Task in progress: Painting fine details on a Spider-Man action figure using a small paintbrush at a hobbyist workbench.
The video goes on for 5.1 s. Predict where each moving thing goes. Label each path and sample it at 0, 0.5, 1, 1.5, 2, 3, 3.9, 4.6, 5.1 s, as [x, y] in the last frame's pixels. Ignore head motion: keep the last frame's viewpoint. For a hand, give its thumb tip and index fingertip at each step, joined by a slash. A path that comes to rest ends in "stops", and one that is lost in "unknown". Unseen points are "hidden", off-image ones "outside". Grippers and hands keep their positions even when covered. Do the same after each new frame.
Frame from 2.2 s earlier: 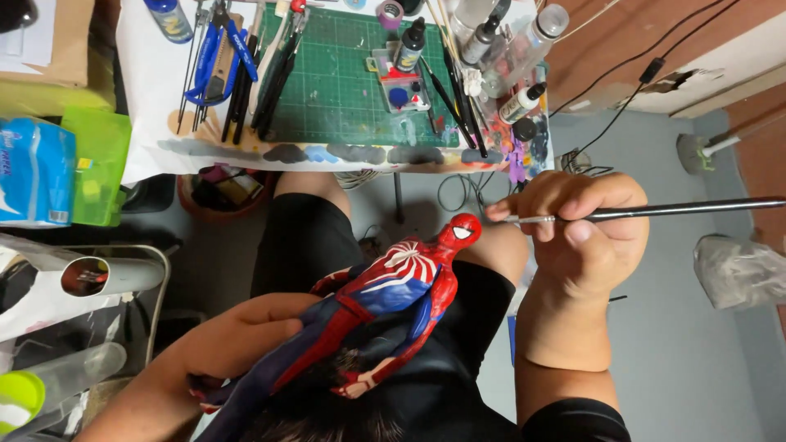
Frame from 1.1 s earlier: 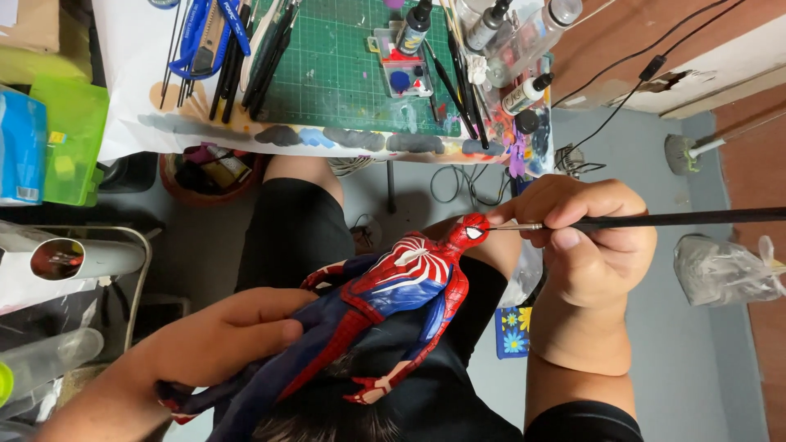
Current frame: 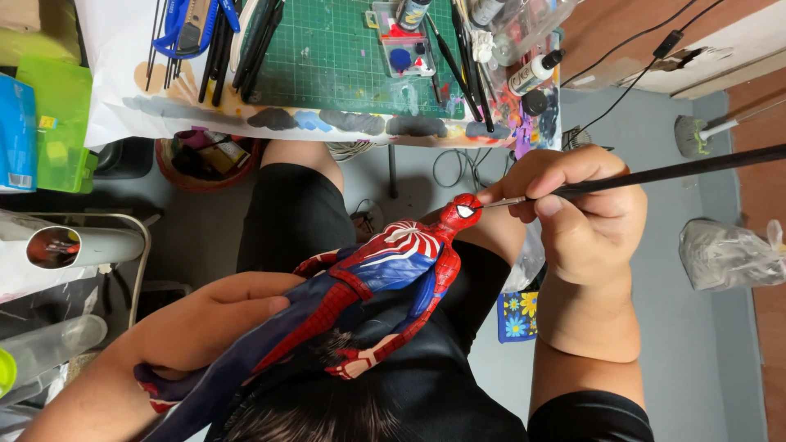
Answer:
Spider-Man action figure: [343, 281] [326, 263] [317, 249] [316, 248] [313, 256] [327, 261] stops
long black fine paintbrush: [645, 177] [555, 46] [491, 21] [493, 20] [577, 98] [584, 160] [595, 177] stops
left hand: [287, 305]/[321, 296] [276, 287]/[312, 286] [265, 273]/[298, 277] [267, 272]/[301, 280] [264, 277]/[295, 291] [274, 283]/[311, 286] [274, 284]/[296, 313] stops
right hand: [544, 194]/[538, 193] [500, 41]/[494, 50] [455, 31]/[448, 29] [457, 31]/[451, 31] [516, 129]/[513, 122] [498, 178]/[495, 176] [493, 188]/[490, 188] stops

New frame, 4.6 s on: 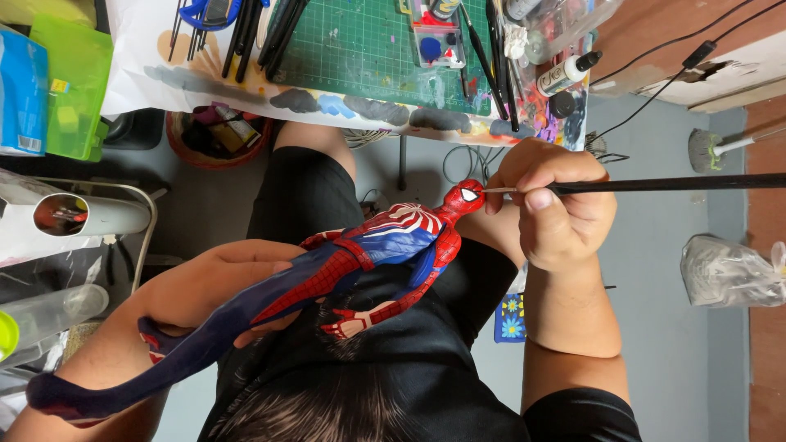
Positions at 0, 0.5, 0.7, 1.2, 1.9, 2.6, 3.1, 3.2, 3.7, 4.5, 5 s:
Spider-Man action figure: [348, 253] [347, 253] [346, 253] [346, 253] [345, 254] [345, 256] [344, 256] [344, 256] [345, 256] [340, 273] [341, 273]
long black fine paintbrush: [645, 184] [643, 184] [642, 184] [642, 185] [643, 188] [643, 190] [643, 191] [643, 192] [645, 191] [658, 228] [656, 230]
left hand: [291, 270]/[320, 296] [291, 271]/[315, 296] [290, 272]/[316, 295] [289, 273]/[321, 292] [290, 272]/[312, 300] [287, 273]/[317, 296] [286, 274]/[317, 290] [288, 273]/[316, 296] [285, 273]/[318, 292] [283, 287]/[324, 293] [283, 286]/[326, 288]
right hand: [535, 190]/[527, 188] [534, 190]/[526, 188] [532, 188]/[525, 186] [530, 190]/[523, 188] [532, 191]/[525, 189] [532, 192]/[525, 193] [533, 193]/[528, 194] [535, 194]/[527, 194] [537, 195]/[529, 195] [551, 217]/[537, 213] [547, 219]/[536, 212]

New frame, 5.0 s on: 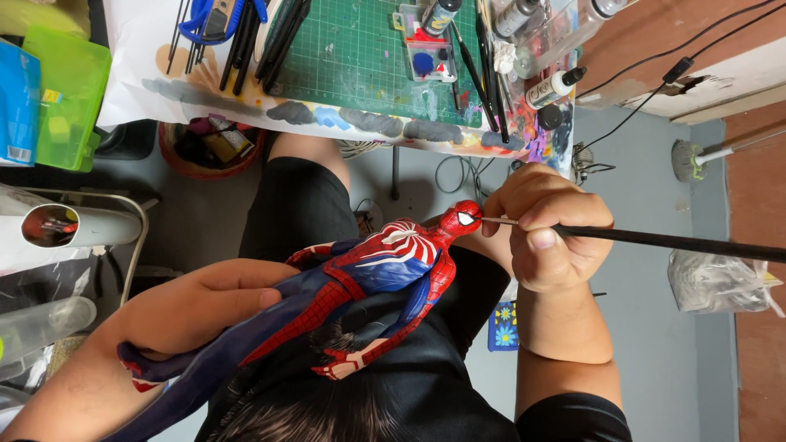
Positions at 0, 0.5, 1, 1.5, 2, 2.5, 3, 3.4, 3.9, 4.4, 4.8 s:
long black fine paintbrush: [639, 238] [637, 238] [637, 238] [636, 239] [636, 238] [635, 235] [635, 235] [635, 235] [642, 229] [691, 211] [712, 230]
left hand: [280, 297]/[322, 298] [280, 296]/[322, 299] [280, 299]/[324, 298] [281, 297]/[324, 300] [281, 297]/[322, 301] [279, 297]/[323, 298] [279, 298]/[319, 303] [278, 297]/[320, 303] [279, 299]/[323, 300] [283, 316]/[317, 290] [287, 318]/[322, 292]
right hand: [537, 228]/[526, 222] [538, 228]/[527, 222] [539, 228]/[529, 225] [539, 227]/[527, 226] [542, 228]/[529, 228] [543, 228]/[534, 227] [544, 228]/[533, 224] [547, 229]/[538, 228] [555, 230]/[547, 224] [603, 223]/[585, 215] [608, 235]/[585, 227]

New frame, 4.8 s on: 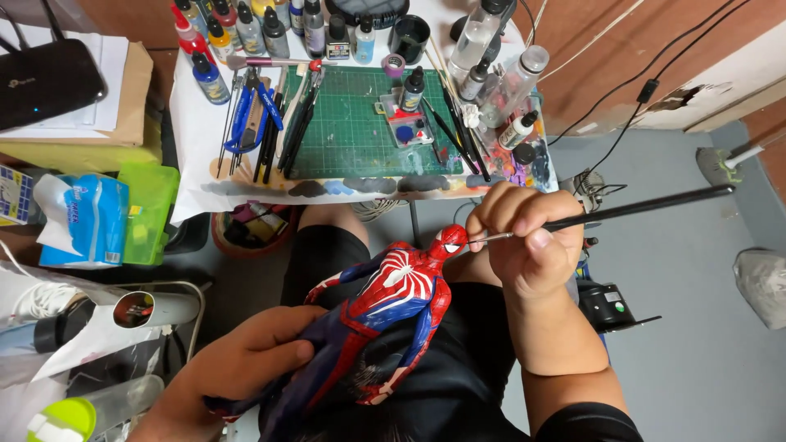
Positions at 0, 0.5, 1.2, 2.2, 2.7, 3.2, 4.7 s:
long black fine paintbrush: [604, 215] [619, 261] [605, 251] [598, 245] [596, 244] stops
left hand: [311, 347]/[340, 327] [314, 353]/[344, 348] [319, 357]/[347, 354] [320, 356]/[353, 346] [319, 354]/[348, 350] [320, 354]/[347, 350] [319, 353]/[343, 356]
right hand: [531, 233]/[519, 232] [534, 261]/[525, 257] [527, 253]/[519, 249] [514, 251]/[507, 249] [510, 249]/[503, 249] stops

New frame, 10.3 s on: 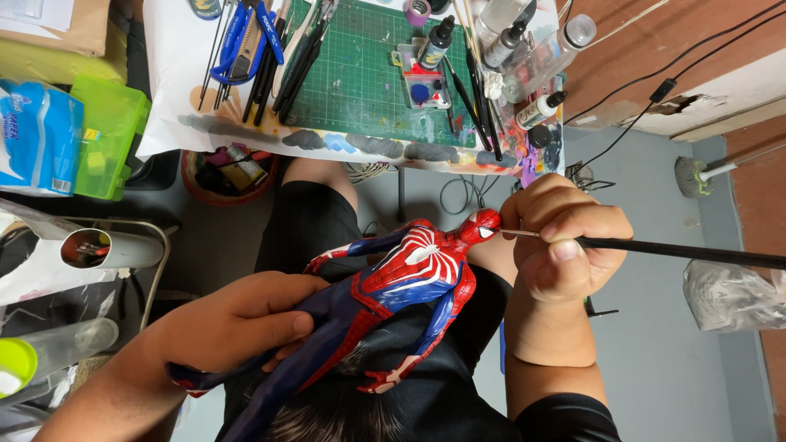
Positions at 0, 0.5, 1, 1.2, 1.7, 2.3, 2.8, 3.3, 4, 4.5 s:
right hand: [561, 235]/[552, 233] [560, 235]/[553, 233] [564, 235]/[554, 232] [564, 235]/[556, 233] [566, 238]/[559, 235] [566, 239]/[559, 236] [567, 240]/[559, 237] [565, 239]/[560, 238] [574, 236]/[568, 231] [562, 232]/[551, 230]

